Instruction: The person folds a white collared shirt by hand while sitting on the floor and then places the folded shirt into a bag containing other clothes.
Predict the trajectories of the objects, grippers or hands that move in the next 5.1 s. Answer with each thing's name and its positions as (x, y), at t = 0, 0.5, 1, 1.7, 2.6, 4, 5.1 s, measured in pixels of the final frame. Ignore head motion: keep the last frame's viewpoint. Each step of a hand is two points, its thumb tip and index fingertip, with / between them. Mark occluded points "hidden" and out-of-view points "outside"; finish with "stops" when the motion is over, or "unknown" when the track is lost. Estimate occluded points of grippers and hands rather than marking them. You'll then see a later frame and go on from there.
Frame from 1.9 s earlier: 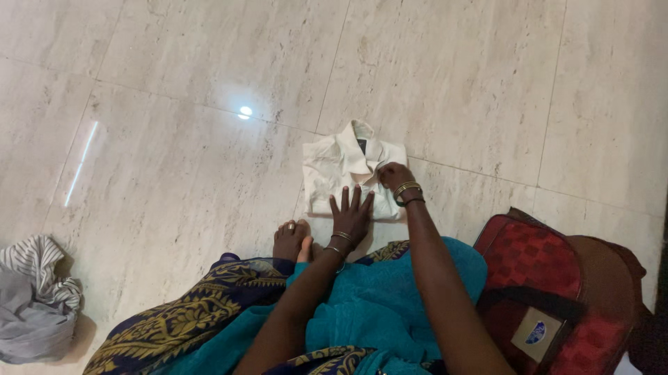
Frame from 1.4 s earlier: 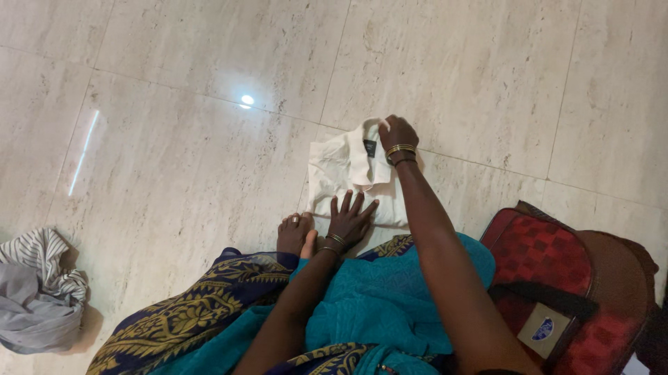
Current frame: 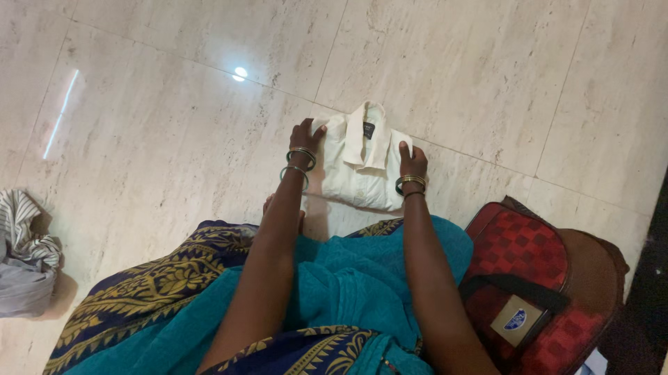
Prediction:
left hand: (323, 126)/(312, 116) (341, 133)/(333, 116) (369, 158)/(355, 129) (340, 161)/(328, 137) (360, 186)/(351, 165) (368, 269)/(352, 257) (365, 189)/(356, 164)
right hand: (404, 141)/(409, 153) (413, 143)/(422, 136) (390, 154)/(398, 140) (383, 160)/(399, 144) (380, 166)/(396, 147) (378, 162)/(390, 141) (380, 166)/(396, 147)

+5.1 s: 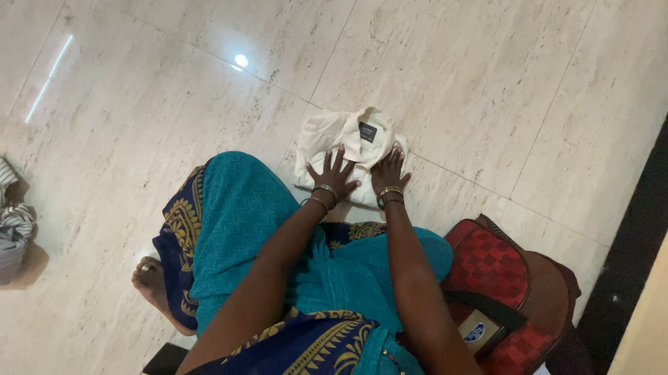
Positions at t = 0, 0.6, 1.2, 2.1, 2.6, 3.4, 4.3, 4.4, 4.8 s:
white collared shirt: (353, 158) (353, 168) (343, 168) (343, 167) (349, 167) (357, 160) (351, 168) stops
left hand: (360, 184)/(354, 159) (347, 186)/(345, 167) (359, 186)/(359, 166) (352, 167)/(352, 161) (324, 138)/(325, 134) (327, 161)/(322, 150) (350, 196)/(353, 164) stops
right hand: (375, 165)/(392, 149) (344, 205)/(361, 180) (344, 210)/(356, 185) (404, 169)/(414, 164) (401, 186)/(422, 183) (382, 186)/(386, 186) (360, 179)/(369, 164) (363, 173)/(372, 156) (371, 157)/(389, 136)

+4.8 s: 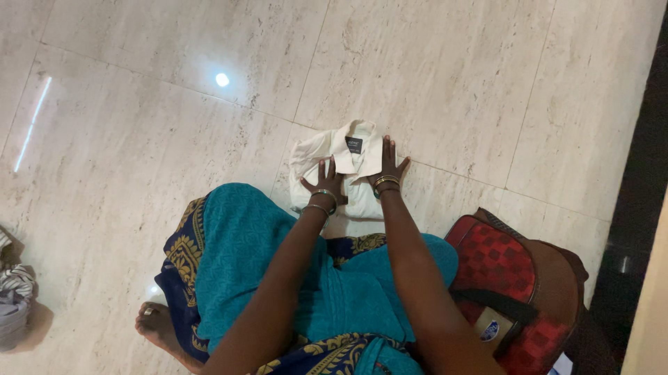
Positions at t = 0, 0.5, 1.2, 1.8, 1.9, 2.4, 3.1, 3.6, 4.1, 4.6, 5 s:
white collared shirt: (343, 175) (346, 174) (341, 158) (343, 147) (343, 146) (341, 161) (350, 175) (349, 174) stops
left hand: (346, 203)/(343, 169) (348, 205)/(348, 163) (346, 186)/(347, 145) (329, 137)/(330, 118) (329, 130)/(319, 103) (328, 151)/(316, 124) (331, 166)/(326, 143) (357, 209)/(344, 180) (346, 201)/(344, 171) (340, 212)/(352, 181) (338, 210)/(351, 182)
right hand: (365, 162)/(380, 138) (360, 177)/(371, 158) (358, 160)/(390, 130) (360, 153)/(393, 119) (362, 155)/(393, 119) (361, 166)/(390, 132) (349, 194)/(365, 181) (350, 183)/(365, 167) (370, 193)/(389, 178) (351, 198)/(353, 181) (364, 182)/(368, 166)

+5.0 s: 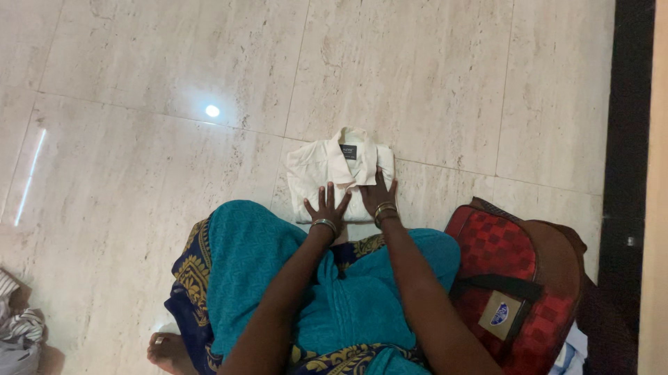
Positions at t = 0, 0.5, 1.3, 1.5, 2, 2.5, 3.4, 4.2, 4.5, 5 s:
white collared shirt: (341, 180) (338, 183) (347, 205) (347, 212) (345, 217) (348, 210) outside (584, 364) (561, 348) (584, 352)
red and brown checkered bag: (517, 290) (517, 290) (517, 290) (517, 290) (517, 290) (517, 290) (517, 290) (517, 290) (517, 290) (471, 343)
left hand: (339, 219)/(348, 190) (341, 229)/(345, 191) (327, 201)/(312, 197) (328, 203)/(318, 195) (337, 224)/(323, 203) (336, 220)/(327, 203) (554, 349)/(567, 310) outside/(509, 343) outside/(502, 340) outside/(467, 356)
right hand: (361, 188)/(363, 173) (363, 192)/(388, 177) (370, 210)/(371, 205) (366, 218)/(373, 206) (360, 218)/(379, 206) (364, 220)/(375, 202) (609, 361)/(638, 346) outside/(554, 366) (533, 346)/(548, 336) (522, 309)/(561, 303)

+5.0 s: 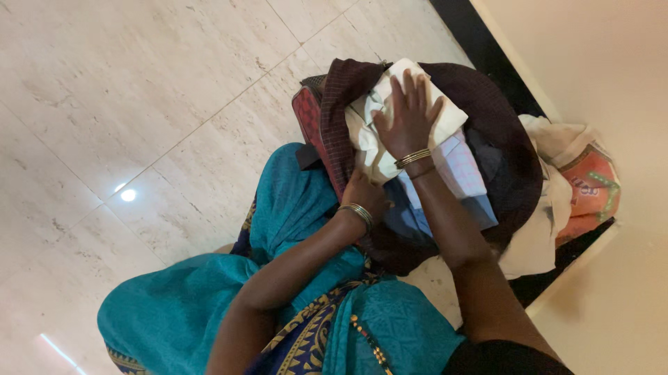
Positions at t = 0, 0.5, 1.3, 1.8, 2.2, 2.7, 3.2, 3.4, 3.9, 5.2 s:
white collared shirt: (405, 118) (395, 110) (403, 108) (403, 108) (403, 108) (403, 108) (403, 108) (403, 108) (403, 108) (378, 104)
red and brown checkered bag: (420, 161) (415, 159) (410, 156) (412, 153) (404, 150) (407, 149) (403, 148) (399, 147) (404, 156) (412, 160)
lavender checked shirt: (453, 170) (453, 170) (429, 164) (434, 163) (434, 163) (434, 163) (434, 163) (434, 163) (423, 167) (401, 145)
blue folded shirt: (454, 214) (454, 214) (454, 214) (454, 214) (454, 214) (454, 214) (454, 214) (454, 214) (434, 215) (406, 229)
bundle of dark folded clothes: (488, 161) (488, 161) (488, 161) (470, 149) (464, 150) (464, 150) (464, 150) (464, 150) (464, 150) (448, 174)
off-white cloth: (542, 227) (542, 227) (542, 227) (542, 227) (528, 208) (534, 210) (527, 212) (524, 207) (535, 218) (535, 218)
left hand: (391, 206)/(373, 195) (394, 227)/(382, 211) (391, 232)/(373, 220) (391, 228)/(373, 220) (390, 227)/(370, 219) (387, 228)/(368, 220) (386, 229)/(367, 221) (386, 229)/(368, 221) (392, 230)/(393, 209) (392, 215)/(401, 196)
right hand: (381, 116)/(398, 80) (356, 112)/(369, 90) (414, 145)/(438, 131) (462, 156)/(460, 157) (517, 164)/(516, 158) (516, 185)/(520, 191) (491, 175)/(500, 181) (482, 171)/(492, 172) (435, 175)/(451, 169) (432, 181)/(472, 153)

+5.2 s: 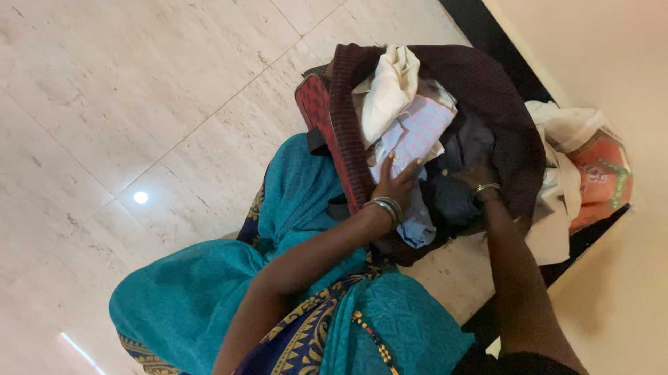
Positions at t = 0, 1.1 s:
white collared shirt: (388, 92) (339, 65)
red and brown checkered bag: (423, 149) (399, 133)
lavender checked shirt: (410, 132) (365, 104)
blue folded shirt: (414, 217) (392, 180)
bundle of dark folded clothes: (461, 167) (475, 134)
left hand: (402, 205)/(411, 186) (328, 203)/(336, 147)
right hand: (444, 173)/(486, 145) (502, 151)/(534, 135)

